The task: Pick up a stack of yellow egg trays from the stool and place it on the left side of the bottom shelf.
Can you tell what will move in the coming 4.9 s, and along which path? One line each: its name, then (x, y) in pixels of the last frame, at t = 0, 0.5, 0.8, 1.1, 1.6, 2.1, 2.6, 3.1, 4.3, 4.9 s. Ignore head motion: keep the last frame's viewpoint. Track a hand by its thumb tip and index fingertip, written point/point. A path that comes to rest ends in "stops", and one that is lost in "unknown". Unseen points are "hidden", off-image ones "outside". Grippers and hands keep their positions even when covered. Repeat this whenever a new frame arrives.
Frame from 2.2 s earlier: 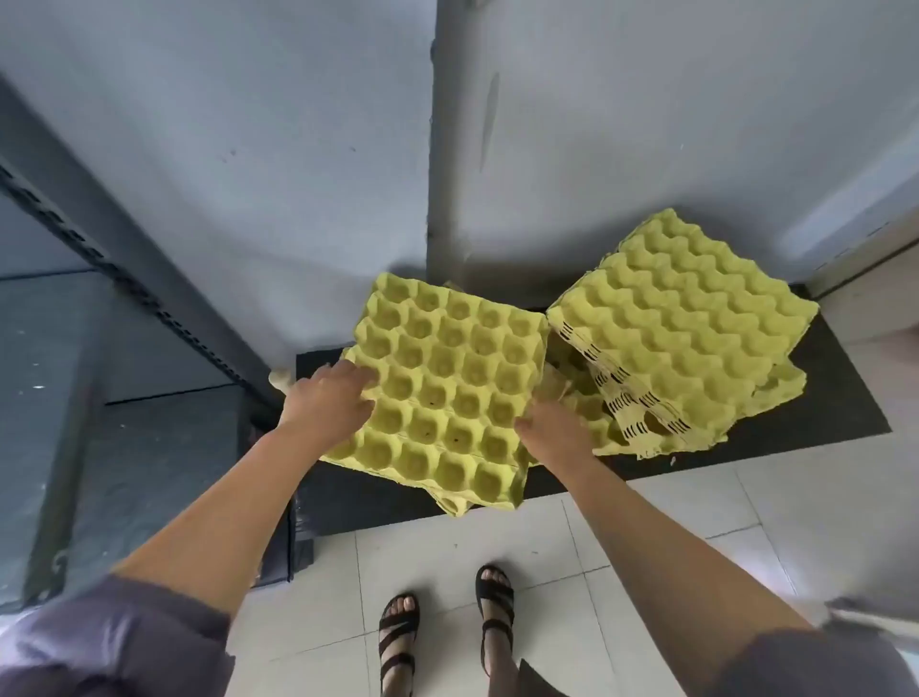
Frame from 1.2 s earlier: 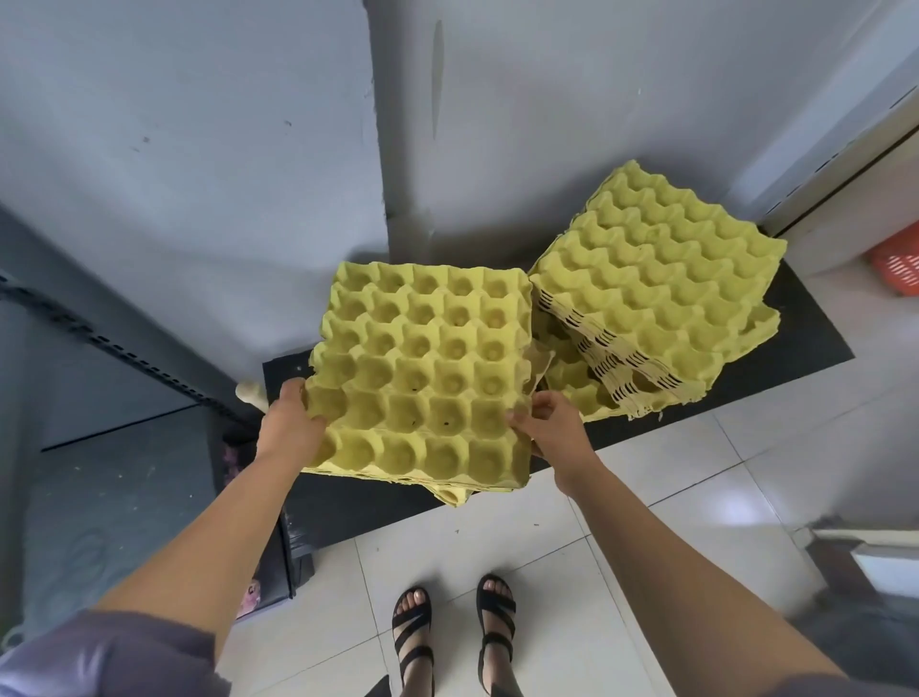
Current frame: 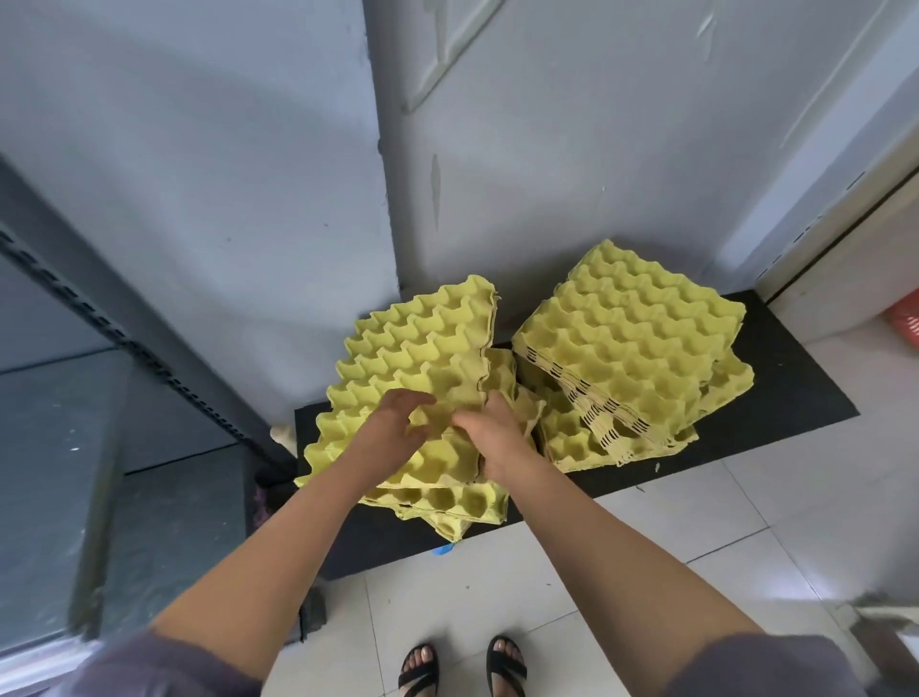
stack of yellow egg trays: (409, 381) (398, 337) (425, 363) (416, 479) outside hidden hidden hidden outside hidden
left hand: (428, 426)/(435, 397) (339, 372)/(311, 327) (324, 380)/(283, 354) (261, 461)/(227, 432) outside unknown
right hand: (452, 418)/(463, 397) (497, 363)/(499, 334) (548, 391)/(543, 352) (574, 437)/(564, 399) (262, 555)/(269, 511) outside outside outside outside outside

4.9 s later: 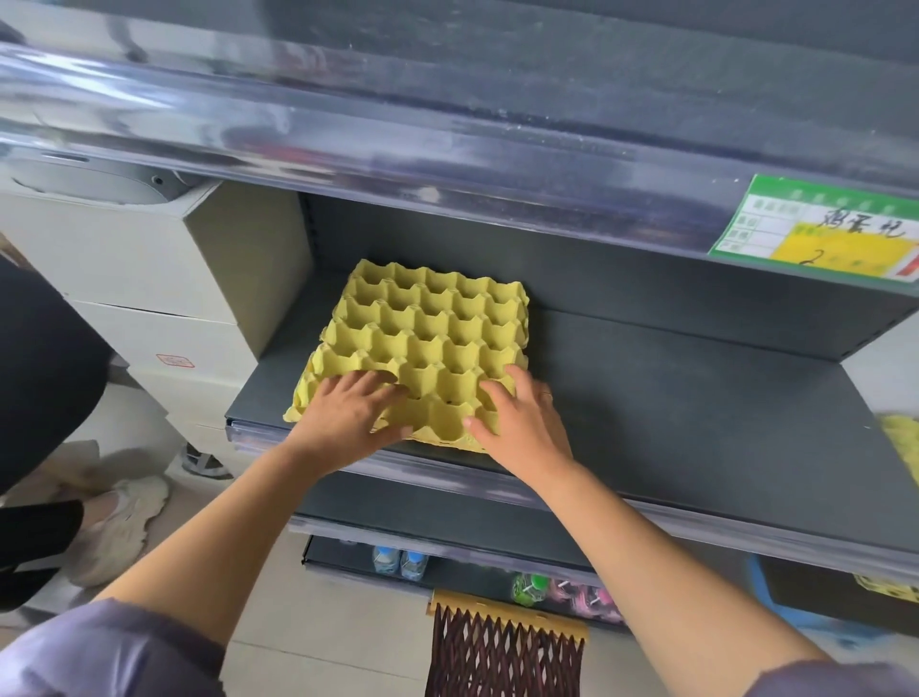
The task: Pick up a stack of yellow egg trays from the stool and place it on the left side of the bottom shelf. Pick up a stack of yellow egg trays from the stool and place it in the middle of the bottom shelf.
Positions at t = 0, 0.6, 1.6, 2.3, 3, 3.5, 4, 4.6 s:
stack of yellow egg trays: (903, 446) (903, 446) (903, 446) (903, 446) (910, 514) (899, 516) (916, 511) outside
left hand: (415, 427)/(407, 390) (399, 421)/(401, 385) outside outside outside outside/(890, 478) outside/(902, 477) outside
right hand: (467, 415)/(484, 384) (467, 421)/(478, 393) outside outside outside outside outside outside

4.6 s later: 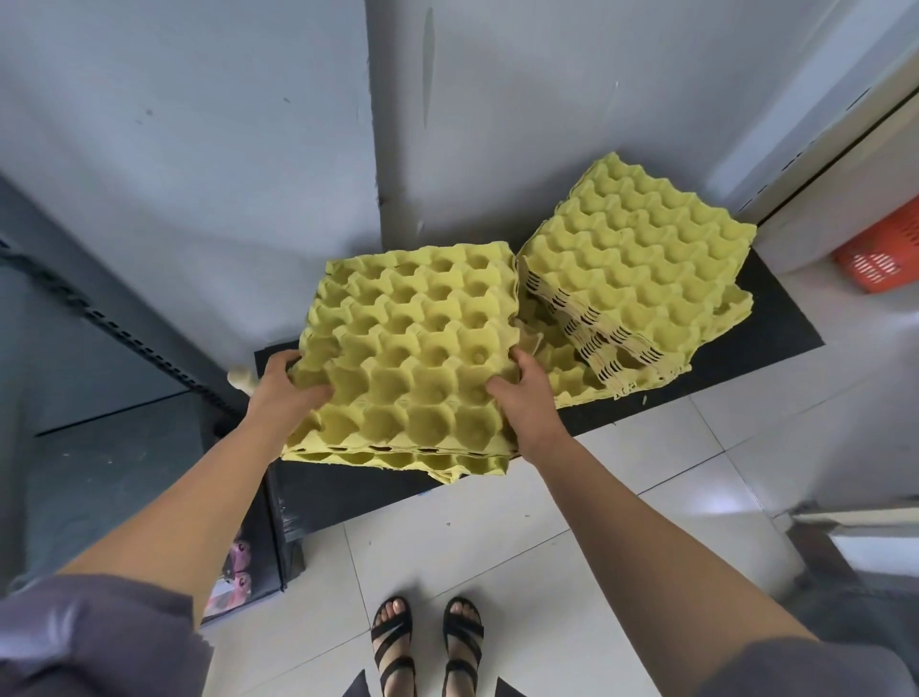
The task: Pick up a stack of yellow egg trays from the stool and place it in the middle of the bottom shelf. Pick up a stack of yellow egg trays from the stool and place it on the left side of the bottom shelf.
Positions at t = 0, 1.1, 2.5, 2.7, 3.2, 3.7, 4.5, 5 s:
stack of yellow egg trays: (409, 349) (402, 337) hidden hidden outside outside outside outside
left hand: (332, 390)/(300, 354) (274, 358)/(253, 350) unknown

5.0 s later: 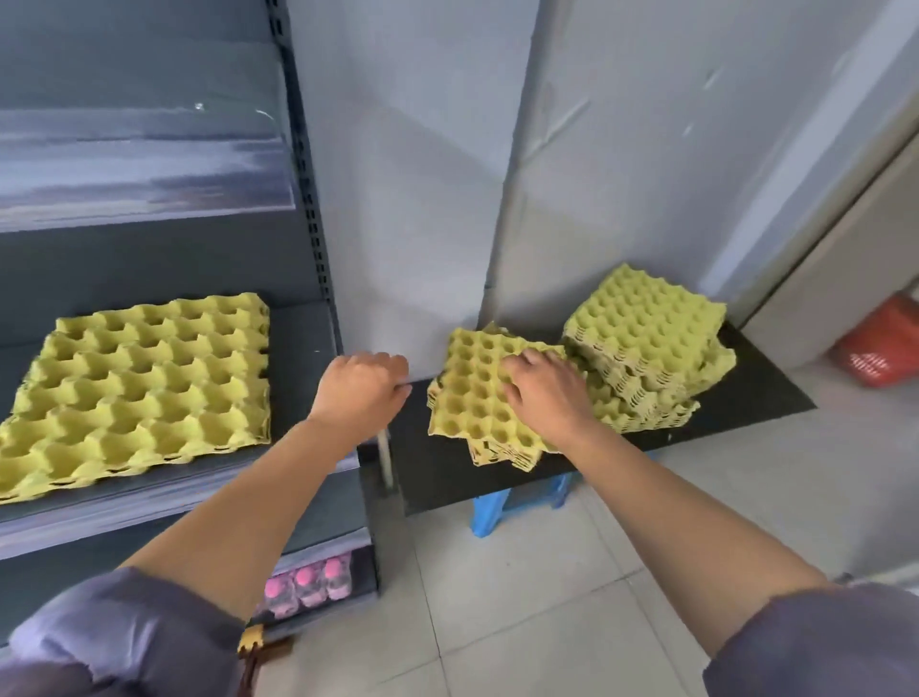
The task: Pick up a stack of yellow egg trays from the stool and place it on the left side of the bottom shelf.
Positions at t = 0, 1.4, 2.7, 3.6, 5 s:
stack of yellow egg trays: (491, 391) (504, 389) (521, 330) outside outside
left hand: (399, 376)/(391, 378) (466, 412)/(458, 386) (442, 373)/(431, 333) outside outside
right hand: (505, 380)/(504, 363) (550, 420)/(565, 397) (617, 353)/(613, 323) (153, 492)/(130, 440) outside

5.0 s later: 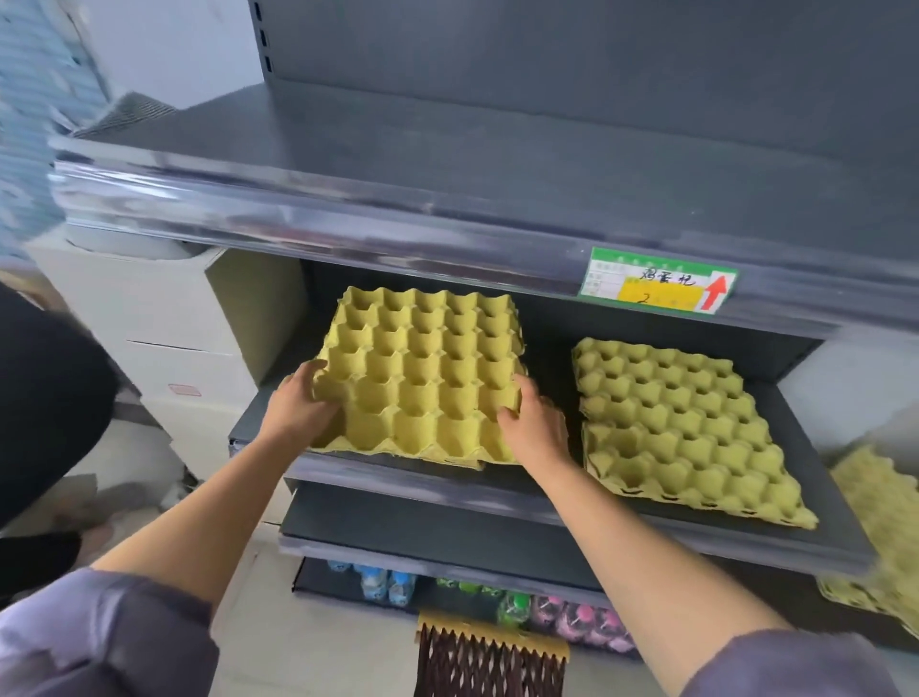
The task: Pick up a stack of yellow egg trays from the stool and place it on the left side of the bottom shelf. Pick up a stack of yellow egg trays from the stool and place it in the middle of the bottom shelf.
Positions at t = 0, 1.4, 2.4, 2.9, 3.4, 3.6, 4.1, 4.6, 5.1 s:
stack of yellow egg trays: (421, 374) (402, 363) hidden hidden hidden hidden hidden hidden hidden
stack of pale yellow egg trays: (879, 525) (879, 525) (879, 525) (879, 525) (879, 525) (879, 525) (898, 535) (898, 535) (908, 534)
left hand: (336, 400)/(326, 362) (347, 385)/(351, 353) outside outside (906, 481)/(905, 480) (882, 486)/(878, 478) (839, 494)/(832, 482) (824, 491)/(821, 488) (838, 491)/(827, 479)
right hand: (502, 405)/(517, 373) (484, 415)/(492, 381) outside outside outside outside outside outside outside

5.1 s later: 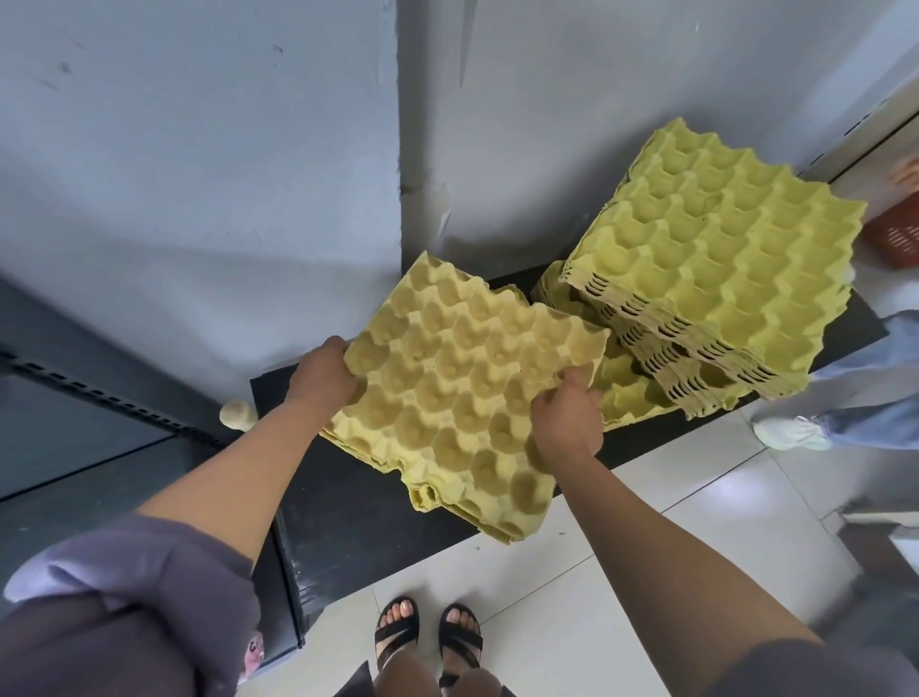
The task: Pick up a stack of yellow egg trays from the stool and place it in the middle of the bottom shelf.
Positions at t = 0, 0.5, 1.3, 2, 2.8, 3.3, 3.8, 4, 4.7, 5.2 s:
stack of pale yellow egg trays: (467, 391) (468, 389) (460, 393) (471, 390) (475, 367) (501, 330) (577, 552) hidden hidden hidden
left hand: (354, 380)/(351, 358) (363, 361)/(351, 334) (351, 390)/(347, 359) (345, 390)/(339, 358) (359, 338)/(340, 354) (299, 286)/(287, 301) outside unknown
right hand: (550, 395)/(566, 376) (562, 382)/(612, 370) (541, 407)/(572, 408) (572, 406)/(580, 401) (606, 401)/(599, 369) (661, 346)/(678, 323) (843, 449)/(874, 362) (878, 542)/(905, 400) unknown

